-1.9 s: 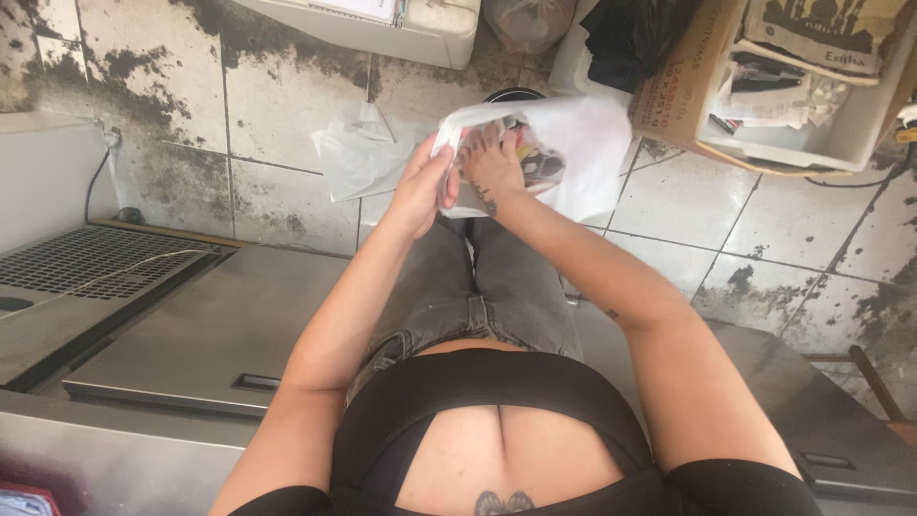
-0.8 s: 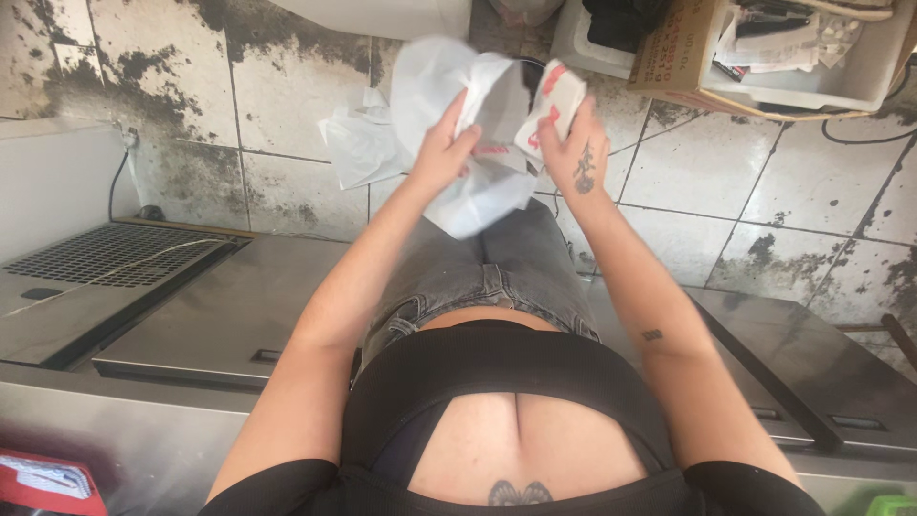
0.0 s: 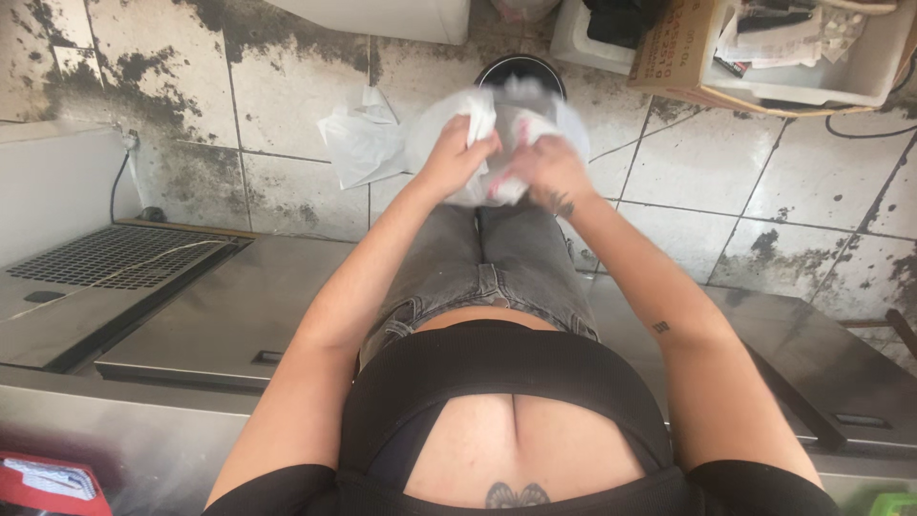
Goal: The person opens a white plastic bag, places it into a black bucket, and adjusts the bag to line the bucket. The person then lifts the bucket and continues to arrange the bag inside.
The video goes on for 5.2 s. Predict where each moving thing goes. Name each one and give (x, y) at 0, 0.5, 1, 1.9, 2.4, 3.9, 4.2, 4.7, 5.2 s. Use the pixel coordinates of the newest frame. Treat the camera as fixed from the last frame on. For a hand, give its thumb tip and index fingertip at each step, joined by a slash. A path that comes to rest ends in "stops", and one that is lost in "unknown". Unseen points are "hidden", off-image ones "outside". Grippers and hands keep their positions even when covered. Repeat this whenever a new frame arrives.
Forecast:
white plastic bag: (487, 143) (482, 159) (467, 139) (472, 130) (481, 115) (472, 113) (461, 110) (382, 65) (390, 68)
black bucket: (520, 77) (520, 77) (520, 77) (520, 77) (520, 77) (520, 77) (520, 77) (518, 103) (518, 104)
white paper bag with red lettering: (516, 155) (506, 169) (518, 148) (547, 140) (574, 133) (550, 143) (486, 107) (394, 62) (406, 63)
left hand: (490, 141)/(490, 147) (455, 182)/(469, 177) (444, 157)/(451, 163) (523, 211)/(542, 193) (479, 185)/(504, 164) (451, 150)/(465, 142) (415, 144)/(426, 121) (330, 123)/(341, 119) (323, 115)/(333, 113)
right hand: (529, 179)/(516, 170) (521, 195)/(516, 194) (544, 166)/(530, 162) (519, 219)/(494, 197) (499, 155)/(488, 126) (490, 165)/(476, 138) (508, 144)/(497, 128) (547, 141)/(573, 135) (544, 146)/(558, 149)

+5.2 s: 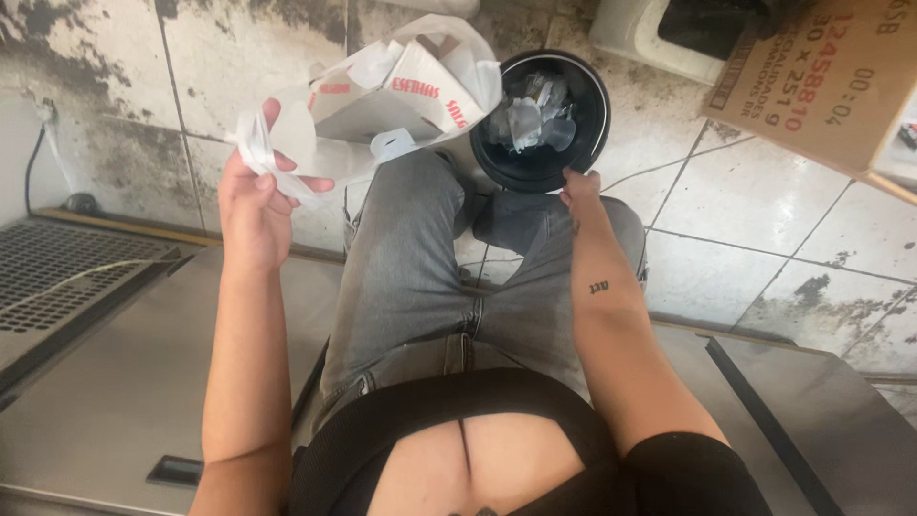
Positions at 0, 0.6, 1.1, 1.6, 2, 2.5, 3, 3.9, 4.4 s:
white plastic bag: (370, 103) (366, 110) (348, 194) (322, 231) (296, 229) (416, 176) (438, 160) (482, 188) (606, 189)
black bucket: (539, 122) (564, 141) (591, 217) (580, 328) (549, 350) (538, 283) (513, 293) (530, 413) (575, 487)
left hand: (266, 176)/(285, 167) (321, 176)/(328, 146) (419, 208)/(434, 190) (472, 222)/(488, 181) (527, 220)/(514, 209) (533, 331)/(534, 297) (543, 306)/(550, 278) (542, 370)/(565, 348) (595, 386)/(592, 376)
right hand: (563, 167)/(579, 170) (595, 193)/(603, 187) (643, 244)/(667, 246) (544, 294)/(581, 301) (517, 316)/(550, 310) (562, 237)/(589, 244) (565, 240)/(585, 246) (612, 192)/(610, 176) (679, 248)/(693, 235)

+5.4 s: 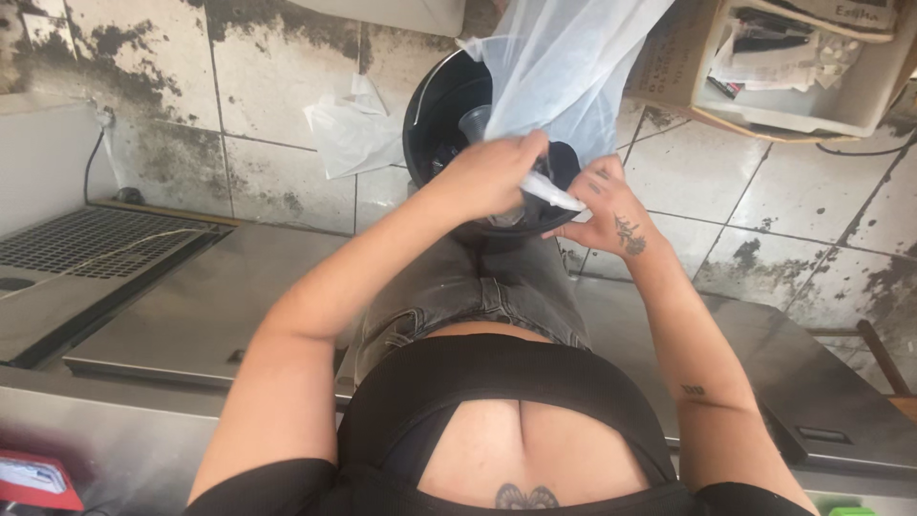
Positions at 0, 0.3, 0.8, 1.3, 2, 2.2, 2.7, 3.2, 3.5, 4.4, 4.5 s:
white plastic bag: (566, 72) (572, 78) (592, 78) (606, 71) (540, 110) (538, 111) (520, 67) (507, 97) (495, 93) (463, 92) (454, 97)
black bucket: (487, 146) (495, 170) (496, 165) (518, 153) (535, 172) (538, 167) (602, 187) (627, 240) (629, 234) (655, 175) (654, 169)
left hand: (525, 179)/(535, 151) (499, 68)/(500, 61) (533, 69)/(544, 56) (528, 38)/(526, 32) (494, 237)/(506, 196) (502, 229)/(502, 197) (537, 165)/(529, 138) (548, 181)/(546, 161) (539, 186)/(535, 161) (526, 171)/(517, 132) (527, 165)/(516, 128)
right hand: (547, 239)/(567, 201) (550, 251)/(564, 211) (552, 257)/(572, 219) (574, 242)/(595, 207) (571, 230)/(599, 212) (586, 206)/(590, 199) (600, 122)/(596, 89) (601, 137)/(596, 111) (592, 136)/(604, 116) (556, 227)/(565, 206) (565, 219)/(577, 179)

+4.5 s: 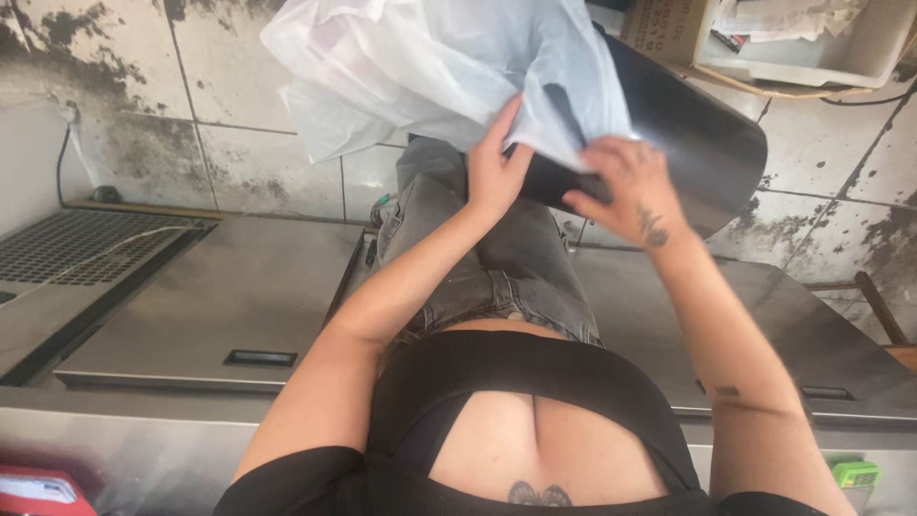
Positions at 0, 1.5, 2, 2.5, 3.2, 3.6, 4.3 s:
white plastic bag: (451, 69) hidden hidden (426, 95) (392, 70) (448, 12) (498, 32)
black bucket: (666, 143) hidden hidden (703, 156) (701, 149) (725, 160) (625, 147)
right hand: (572, 199)/(585, 156) (753, 259)/(748, 252) (568, 144)/(542, 137) (641, 144)/(615, 118) (720, 114)/(687, 98) (764, 126)/(728, 108) (696, 90)/(661, 82)

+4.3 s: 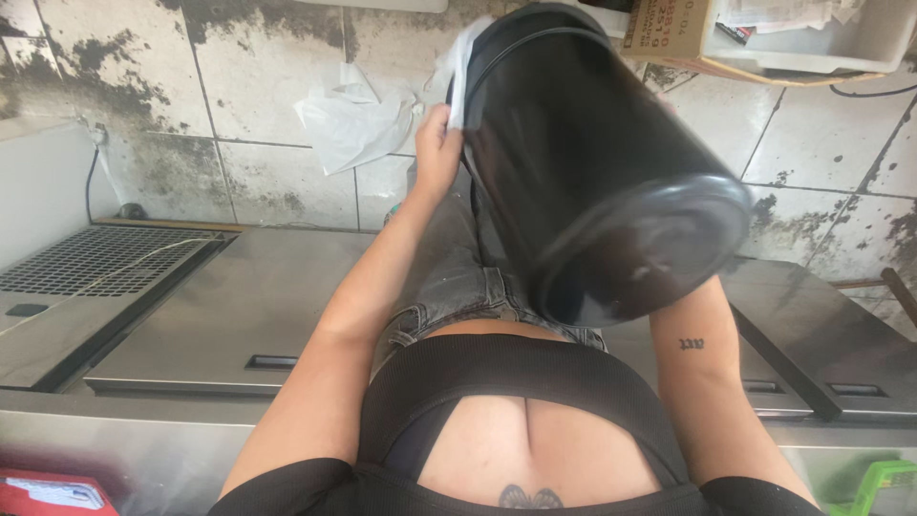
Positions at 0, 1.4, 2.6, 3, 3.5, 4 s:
white plastic bag: (461, 60) (511, 17) (472, 53) (447, 32) (450, 48) hidden
black bucket: (595, 165) (558, 165) (560, 156) (556, 77) (564, 71) (571, 88)
left hand: (451, 128)/(457, 109) (469, 134)/(465, 105) (447, 82)/(451, 72) (440, 37)/(450, 34) (449, 46)/(438, 37) (497, 92)/(466, 29)
right hand: (655, 109)/(621, 101) (634, 122)/(617, 124) (622, 91)/(592, 89) (655, 49)/(622, 35) (697, 73)/(636, 48) (660, 93)/(627, 75)

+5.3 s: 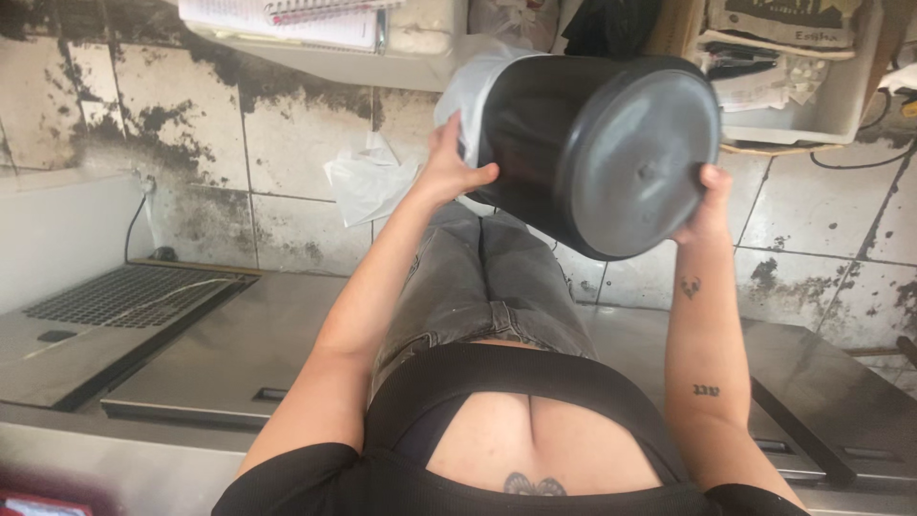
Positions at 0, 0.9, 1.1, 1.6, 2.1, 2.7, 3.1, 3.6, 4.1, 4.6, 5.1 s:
white plastic bag: (473, 89) (498, 94) (495, 98) (467, 84) (470, 90) (460, 96) (442, 73) (415, 79) (433, 111) (445, 142) (445, 197)
black bucket: (599, 151) (616, 184) (610, 187) (653, 147) (679, 146) (659, 146) (638, 134) (576, 129) (632, 127) (760, 135) (794, 146)
left hand: (497, 164)/(455, 98) (499, 165)/(469, 136) (492, 172)/(453, 141) (456, 119)/(472, 120) (456, 114)/(489, 123) (462, 102)/(494, 109) (437, 89)/(473, 112) (412, 103)/(463, 102) (441, 100)/(491, 89) (503, 108)/(531, 97) (577, 158)/(573, 155)
right hand: (705, 169)/(665, 130) (730, 223)/(696, 176) (724, 226)/(691, 182) (838, 195)/(823, 136) (878, 196)/(869, 91) (866, 221)/(861, 115) (669, 126)/(650, 115) (706, 133)/(671, 109) (664, 110)/(632, 105) (800, 79)/(759, 58) (803, 95)/(764, 75)

